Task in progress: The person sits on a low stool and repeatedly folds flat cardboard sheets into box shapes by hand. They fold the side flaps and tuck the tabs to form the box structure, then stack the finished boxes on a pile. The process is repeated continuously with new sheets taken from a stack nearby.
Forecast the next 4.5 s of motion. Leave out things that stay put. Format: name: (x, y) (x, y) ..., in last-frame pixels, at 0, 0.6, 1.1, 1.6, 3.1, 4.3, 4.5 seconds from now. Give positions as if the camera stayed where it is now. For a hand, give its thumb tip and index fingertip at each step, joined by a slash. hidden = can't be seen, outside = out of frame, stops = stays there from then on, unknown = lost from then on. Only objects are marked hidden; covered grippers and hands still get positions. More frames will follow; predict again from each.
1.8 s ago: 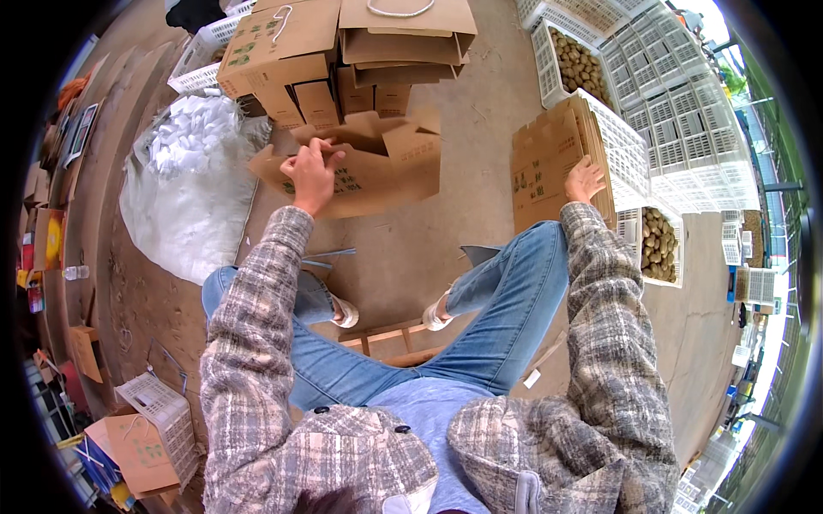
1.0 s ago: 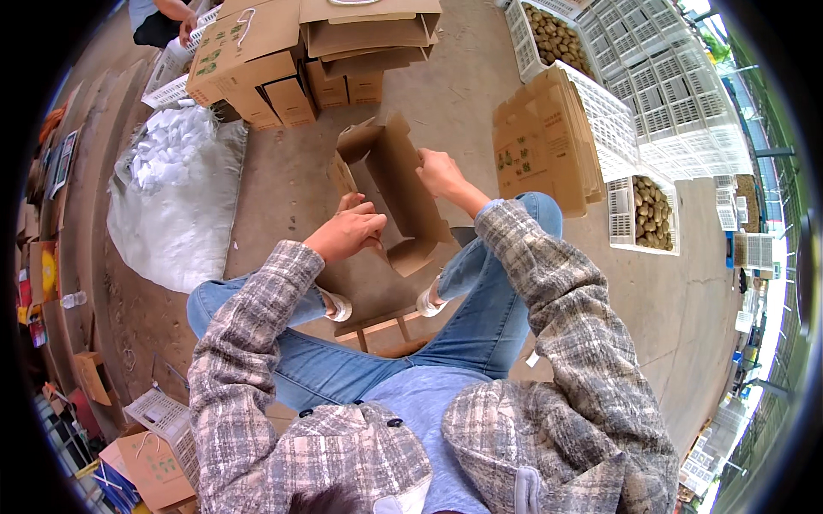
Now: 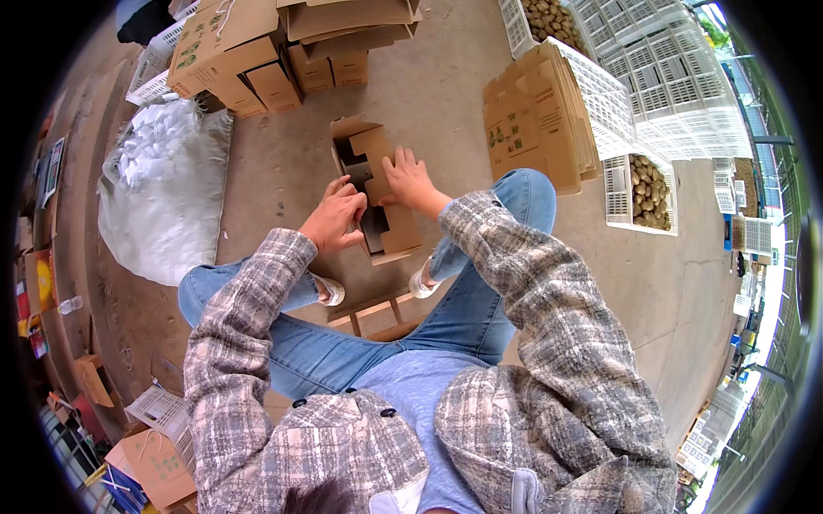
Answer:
brown printed cardboard box: (374, 190) (368, 176) (350, 189) (359, 192) (354, 192) (362, 208) (361, 209)
left hand: (358, 231)/(353, 214) (325, 193)/(326, 188) (314, 178)/(314, 162) (277, 205)/(279, 202) (318, 210)/(292, 187) (336, 222)/(315, 196) (335, 224)/(313, 200)
right hand: (382, 197)/(388, 161) (383, 169)/(422, 116) (396, 157)/(401, 139) (396, 171)/(403, 144) (384, 178)/(408, 145) (385, 196)/(396, 166) (385, 203)/(395, 167)

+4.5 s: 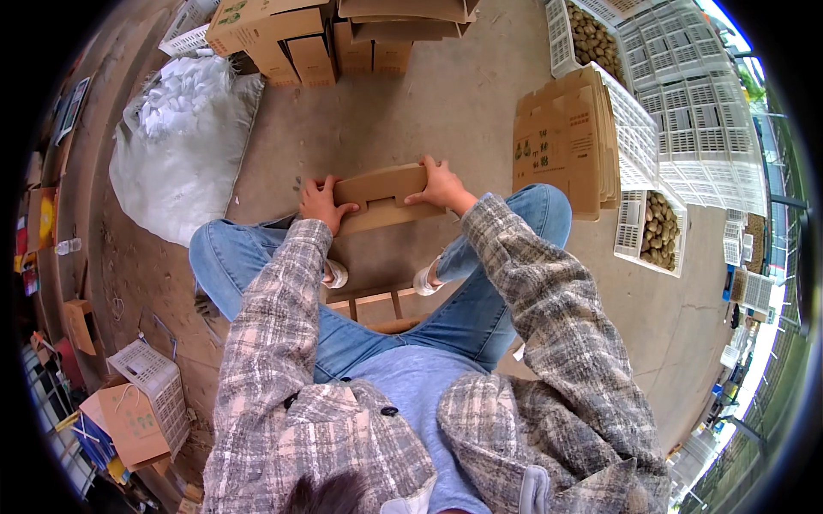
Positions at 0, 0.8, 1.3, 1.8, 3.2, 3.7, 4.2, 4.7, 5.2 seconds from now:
brown printed cardboard box: (382, 198) (380, 195) (383, 192) (375, 170) (379, 178) (383, 197) (374, 191) stops
left hand: (353, 208)/(336, 181) (347, 201)/(336, 175) (360, 215)/(344, 159) (343, 195)/(319, 143) (357, 182)/(359, 188) (356, 187)/(354, 193) (354, 187)/(351, 191) (341, 154)/(334, 166) (341, 149)/(335, 153)
right hand: (407, 197)/(423, 163) (404, 191)/(427, 160) (402, 174)/(431, 153) (448, 114)/(445, 117) (359, 195)/(359, 194) (376, 206)/(375, 195) (361, 181)/(362, 179) (399, 180)/(413, 168) (375, 184)/(407, 174)

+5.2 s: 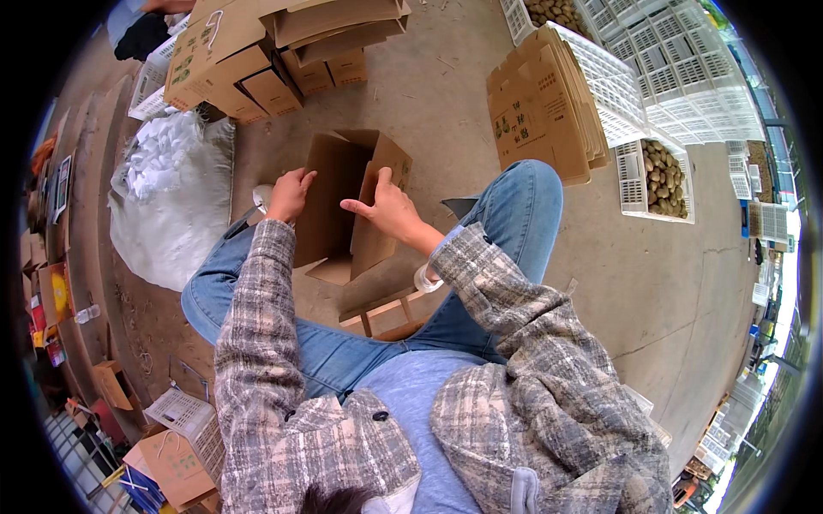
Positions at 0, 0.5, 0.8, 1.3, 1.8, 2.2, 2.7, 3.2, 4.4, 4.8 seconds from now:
brown printed cardboard box: (350, 203) (364, 181) (365, 181) (363, 181) (368, 185) (368, 186) (355, 142) (264, 121) (246, 140) (233, 151)
left hand: (313, 170)/(310, 175) (361, 144)/(355, 142) (323, 163)/(318, 152) (337, 205)/(335, 203) (337, 193)/(333, 191) (337, 198)/(334, 198) (305, 169)/(306, 153) (292, 172)/(282, 150) (282, 193)/(258, 181) (256, 193)/(256, 192)
right hand: (348, 197)/(380, 180) (396, 176)/(405, 151) (414, 184)/(422, 167) (408, 184)/(420, 177) (409, 180)/(423, 178) (409, 180)/(422, 175) (415, 172)/(419, 163) (298, 183)/(300, 183) (379, 165)/(379, 163) (366, 181)/(368, 180)

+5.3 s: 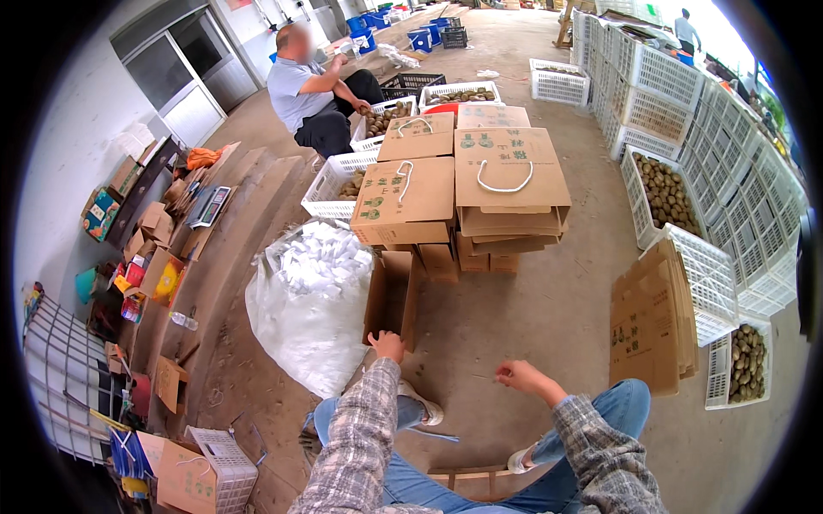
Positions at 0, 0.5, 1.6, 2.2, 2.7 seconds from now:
brown printed cardboard box: (392, 298) (395, 303) (401, 305) (417, 295) (404, 300)
left hand: (403, 341)/(396, 341) (407, 346)/(401, 346) (400, 342)/(390, 336) (407, 323)/(407, 316) (397, 322)/(389, 313)
right hand: (496, 378)/(498, 373) (494, 383)/(496, 379) (505, 380)/(508, 375) (664, 362)/(677, 357) (653, 356)/(661, 353)

